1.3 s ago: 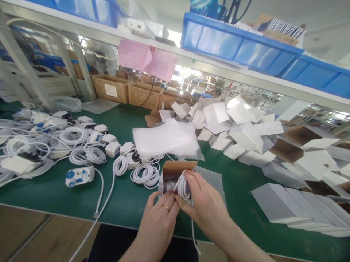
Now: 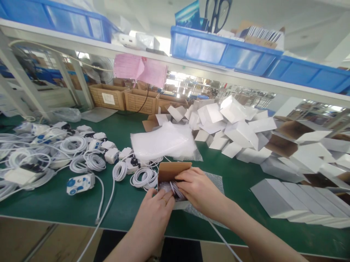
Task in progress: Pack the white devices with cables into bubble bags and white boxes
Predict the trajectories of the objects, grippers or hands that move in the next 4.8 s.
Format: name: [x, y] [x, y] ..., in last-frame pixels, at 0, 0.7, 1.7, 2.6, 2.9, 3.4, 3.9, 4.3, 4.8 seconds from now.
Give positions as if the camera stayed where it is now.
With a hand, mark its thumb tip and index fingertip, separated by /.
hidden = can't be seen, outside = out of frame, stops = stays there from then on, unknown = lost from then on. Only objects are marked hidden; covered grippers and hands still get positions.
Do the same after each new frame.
white cardboard box: [174, 186] [174, 186] [176, 189] [176, 190] [176, 193] [173, 201] [174, 197] [174, 199] [177, 190]
wrapped device with coiled cable: [171, 191] [174, 188] [173, 191] [178, 194] [176, 199] hidden hidden hidden hidden
left hand: [166, 199]/[172, 204] [181, 203]/[187, 198] [160, 193]/[166, 181] [175, 203]/[177, 191] [176, 206]/[177, 194] [151, 193]/[156, 198] [171, 202]/[177, 187] [169, 204]/[177, 188] [170, 200]/[175, 181]
right hand: [182, 185]/[179, 187] [196, 177]/[193, 182] [183, 180]/[177, 184] [189, 176]/[180, 178] [177, 179]/[177, 179] [180, 214]/[174, 199] [180, 206]/[173, 192] [180, 213]/[173, 194] [182, 206]/[183, 189]

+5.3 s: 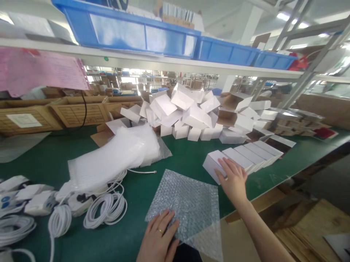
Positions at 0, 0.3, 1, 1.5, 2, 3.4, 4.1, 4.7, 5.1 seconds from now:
clear bubble bag: [185, 208] [180, 208] [181, 191] stops
white and blue device with cable: [80, 202] [80, 202] [80, 202] [80, 202] [82, 200] [138, 165] [125, 233] [122, 248] [121, 250]
white and blue device with cable: [67, 191] [67, 191] [62, 196] [49, 207] [43, 225] outside stops
stack of bubble bags: [118, 156] [118, 156] [118, 156] [123, 152] [126, 149] stops
left hand: [171, 234]/[180, 222] [168, 242]/[175, 229] [78, 201]/[75, 192] [72, 218]/[84, 213] [58, 240]/[64, 234] [87, 254]/[97, 238] [140, 240]/[129, 216] [142, 238]/[127, 217] [144, 242]/[127, 225]
right hand: [219, 166]/[218, 161] [185, 202]/[178, 189] [128, 203]/[118, 200] [116, 170]/[109, 169] [111, 197]/[104, 199] [156, 149]/[147, 152] [142, 237]/[138, 208] [138, 258]/[133, 221] [141, 257]/[132, 224]

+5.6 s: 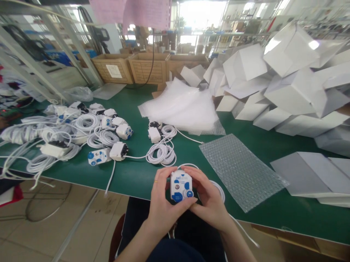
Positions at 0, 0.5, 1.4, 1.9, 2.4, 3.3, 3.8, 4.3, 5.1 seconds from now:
clear bubble bag: [242, 170] [242, 170] [242, 170] [242, 170] [218, 166] [218, 169] [223, 178] [230, 181] [216, 178]
white and blue device with cable: [181, 186] [180, 186] [180, 165] [286, 165] [343, 141] [223, 157] [200, 160] [194, 159] [193, 167]
left hand: [189, 194]/[178, 171] [188, 198]/[176, 169] [177, 167]/[184, 163] [223, 177]/[230, 177] [211, 182]/[211, 182] [253, 200]/[252, 207] [199, 181]/[208, 182] [194, 178]/[202, 182] [189, 172]/[186, 182]
right hand: [185, 201]/[184, 173] [181, 200]/[185, 171] [191, 186]/[196, 164] [285, 172]/[283, 169] [307, 154]/outside unknown

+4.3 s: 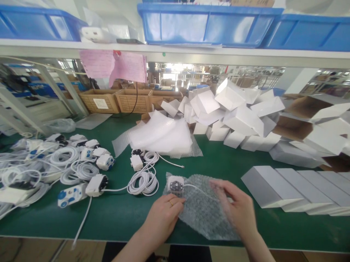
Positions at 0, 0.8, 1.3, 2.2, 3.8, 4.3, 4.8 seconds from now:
clear bubble bag: [201, 204] [192, 203] [195, 202] [195, 190] [208, 187] [222, 185] [205, 208]
white and blue device with cable: [176, 185] [174, 194] [177, 195] [191, 189] [203, 187] [220, 184] [210, 203]
white cardboard box: hidden hidden hidden hidden [204, 162] [177, 189] [186, 193]
left hand: [176, 206]/[184, 209] [170, 200]/[168, 212] [182, 204]/[179, 188] [184, 184]/[187, 183] [193, 141]/[203, 146] [166, 180]/[158, 161] [182, 216]/[173, 181]
right hand: [214, 189]/[208, 186] [187, 203]/[187, 211] [202, 198]/[201, 202] [186, 198]/[200, 178] [205, 193]/[208, 177] [219, 185]/[226, 177] [215, 210]/[205, 180]

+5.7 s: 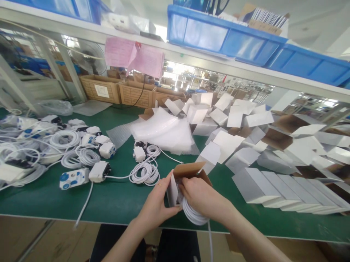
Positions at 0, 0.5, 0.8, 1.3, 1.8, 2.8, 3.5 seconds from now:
clear bubble bag: [179, 192] [173, 190] [173, 190] [173, 196] [174, 195] [170, 195] [168, 192]
white and blue device with cable: [182, 194] [179, 193] [179, 193] [178, 189] [177, 191] [172, 194] [171, 192]
white cardboard box: [186, 186] [180, 184] [179, 183] [180, 184] [179, 185] [176, 187] [175, 184]
left hand: [175, 204]/[173, 172] [170, 201]/[165, 171] [169, 201]/[164, 171] [169, 204]/[166, 173] [170, 205]/[166, 174] [161, 205]/[161, 172] [157, 194]/[165, 183]
right hand: [186, 189]/[183, 193] [192, 212]/[187, 210] [193, 197]/[189, 187] [189, 175]/[183, 179] [181, 192]/[183, 189] [199, 194]/[180, 193] [179, 179]/[174, 184]

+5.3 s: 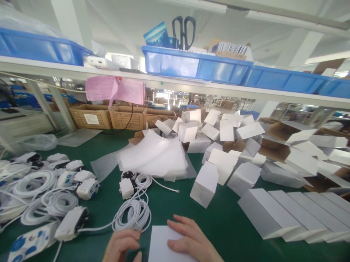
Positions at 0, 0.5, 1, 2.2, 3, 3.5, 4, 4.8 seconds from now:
white and blue device with cable: [72, 223] [72, 223] [72, 223] [72, 223] [72, 223] [92, 226] outside outside
white and blue device with cable: [127, 188] [127, 188] [127, 188] [127, 189] [126, 193] stops
white cardboard box: [171, 245] [171, 243] [170, 256] [244, 216] stops
right hand: [171, 258]/[165, 245] outside/[164, 257] outside/[165, 261] [198, 252]/[192, 234] [146, 188]/[140, 187] [151, 222]/[152, 222] unknown

